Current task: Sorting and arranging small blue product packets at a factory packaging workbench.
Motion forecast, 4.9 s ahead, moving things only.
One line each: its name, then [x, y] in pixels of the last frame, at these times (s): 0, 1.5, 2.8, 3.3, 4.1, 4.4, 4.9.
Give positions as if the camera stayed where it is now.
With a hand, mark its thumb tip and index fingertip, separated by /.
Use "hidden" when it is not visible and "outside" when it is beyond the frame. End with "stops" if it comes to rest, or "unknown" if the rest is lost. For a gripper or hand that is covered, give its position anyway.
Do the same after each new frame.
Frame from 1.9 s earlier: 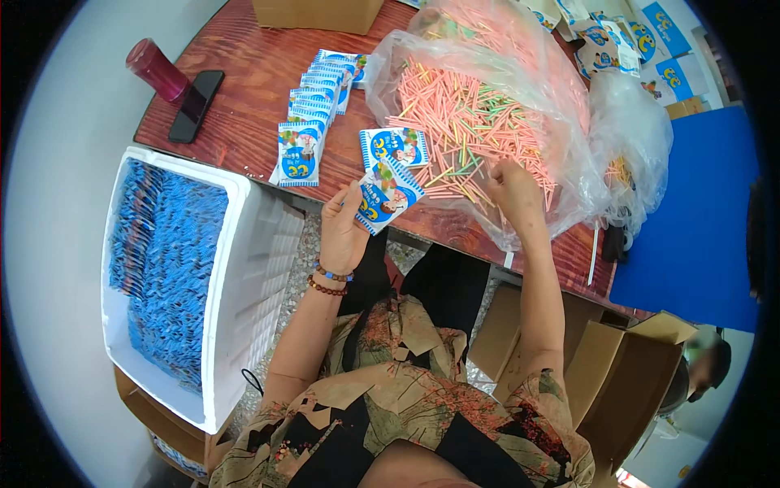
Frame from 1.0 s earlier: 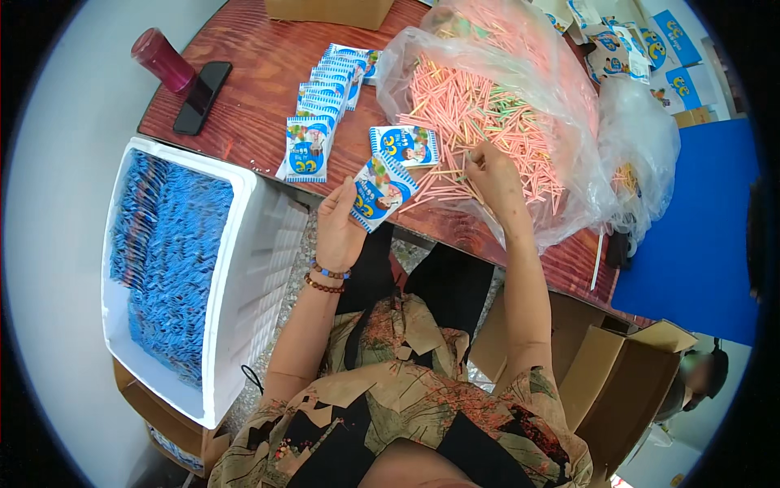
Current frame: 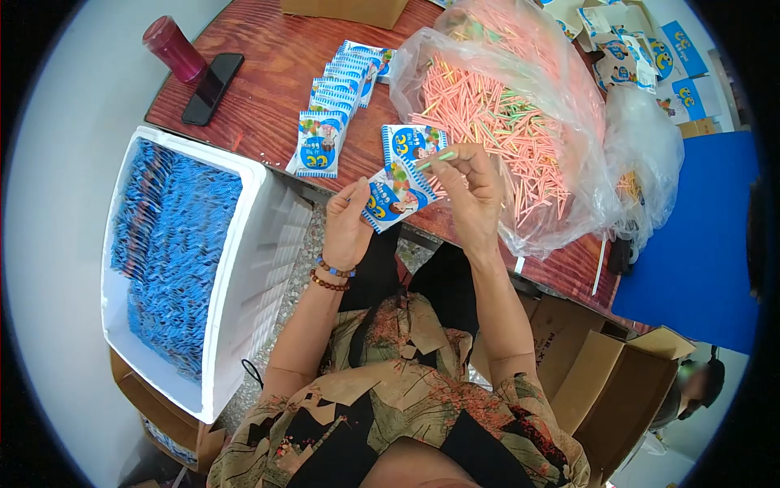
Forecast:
blue and white candy packet: [397, 195] [317, 147] stops
blue and white candy packet: [413, 143] [411, 145] [418, 144] [408, 180] [362, 126] [396, 166] [413, 196]
blue and white candy packet: hidden hidden hidden [419, 142] [402, 147] [412, 134] [411, 150]
left hand: [358, 184]/[376, 180] [329, 167]/[299, 141] [405, 126]/[398, 124] [400, 164]/[403, 161] [343, 124]/[354, 124] [370, 150]/[378, 149] [399, 183]/[404, 178]
right hand: [439, 165]/[440, 155] [424, 145]/[426, 119] [441, 129]/[440, 126] [432, 172]/[429, 165] [423, 152]/[423, 132] [434, 156]/[430, 149] [432, 186]/[430, 180]

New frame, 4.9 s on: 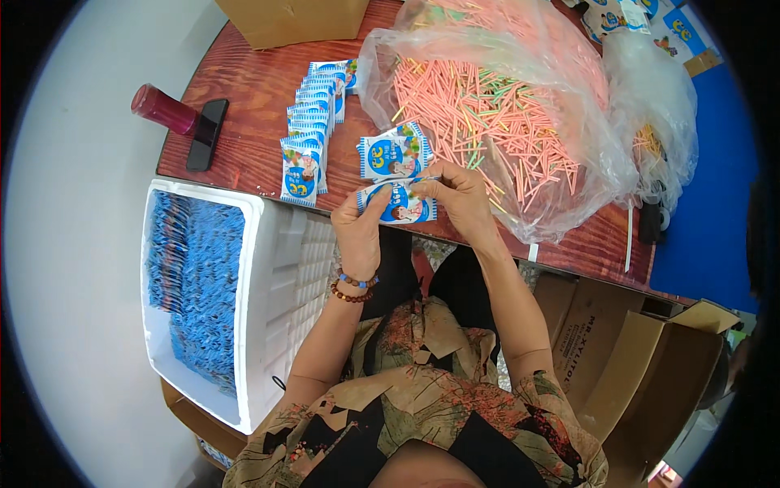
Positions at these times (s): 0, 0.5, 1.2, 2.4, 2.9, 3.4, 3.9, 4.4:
blue and white candy packet: [399, 201] [393, 204] [392, 206] [386, 209] [385, 207] [383, 206] [393, 195] [426, 169]
bunch of pink candy sticks: hidden hidden hidden [449, 91] [467, 86] [477, 113] [493, 124] [479, 156]
left hand: [383, 191]/[388, 185] [378, 198]/[381, 192] [363, 191]/[376, 196] [360, 193]/[373, 203] [359, 193]/[372, 199] [356, 192]/[369, 198] [366, 180]/[382, 184] [395, 159]/[411, 160]
right hand: [416, 188]/[414, 182] [414, 204]/[412, 198] [440, 207]/[438, 197] [434, 110]/[438, 104] [457, 99]/[456, 87] [462, 119]/[463, 110] [503, 109]/[497, 104] [504, 141]/[496, 135]

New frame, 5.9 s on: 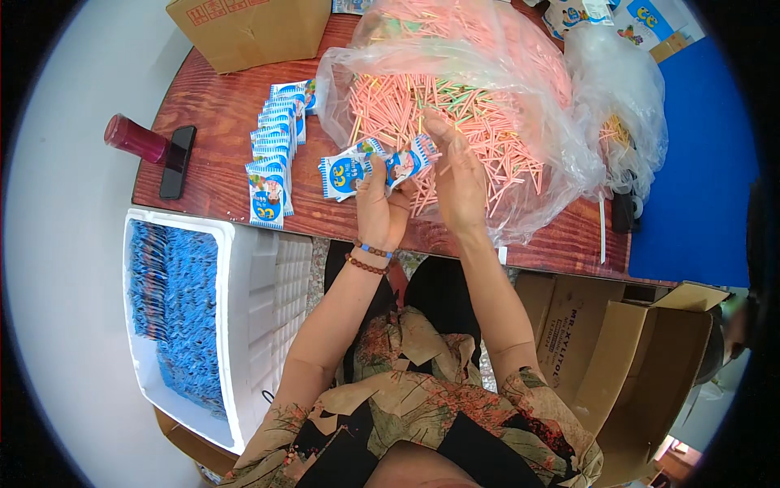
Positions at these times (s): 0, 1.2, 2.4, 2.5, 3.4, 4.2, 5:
blue and white candy packet: [405, 162] [305, 202] [261, 198] stops
blue and white candy packet: [350, 170] [350, 170] [353, 168] [351, 173] [362, 209] [354, 218] [350, 214]
bunch of pink candy sticks: hidden hidden hidden hidden hidden [407, 92] [429, 111]
left hand: [373, 159]/[386, 157] [310, 205]/[303, 192] [337, 197]/[304, 174] [348, 178]/[320, 157] [338, 200]/[351, 199] [331, 208]/[346, 206] [326, 207]/[340, 203]
right hand: [452, 144]/[429, 125] [318, 174]/[321, 179] [388, 153]/[388, 150] [387, 161]/[385, 157] [403, 195]/[402, 201] [382, 115]/[400, 103] [416, 115]/[408, 120]

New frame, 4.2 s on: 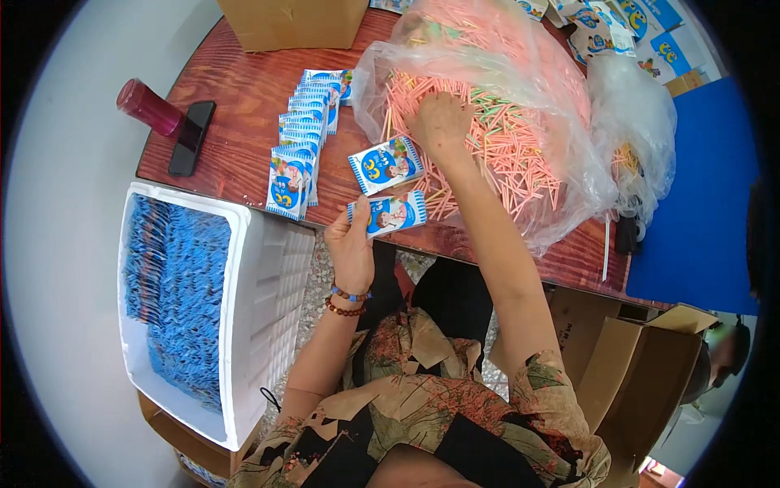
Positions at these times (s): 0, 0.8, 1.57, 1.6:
blue and white candy packet: [388, 213] [384, 209] [397, 190] [401, 187]
bunch of pink candy sticks: [441, 95] [465, 117] [467, 157] [468, 160]
left hand: [360, 201]/[375, 201] [355, 200]/[369, 197] [366, 182]/[383, 181] [370, 180]/[387, 179]
right hand: [414, 114]/[433, 105] [453, 119]/[444, 123] [488, 136]/[482, 135] [490, 138]/[485, 137]

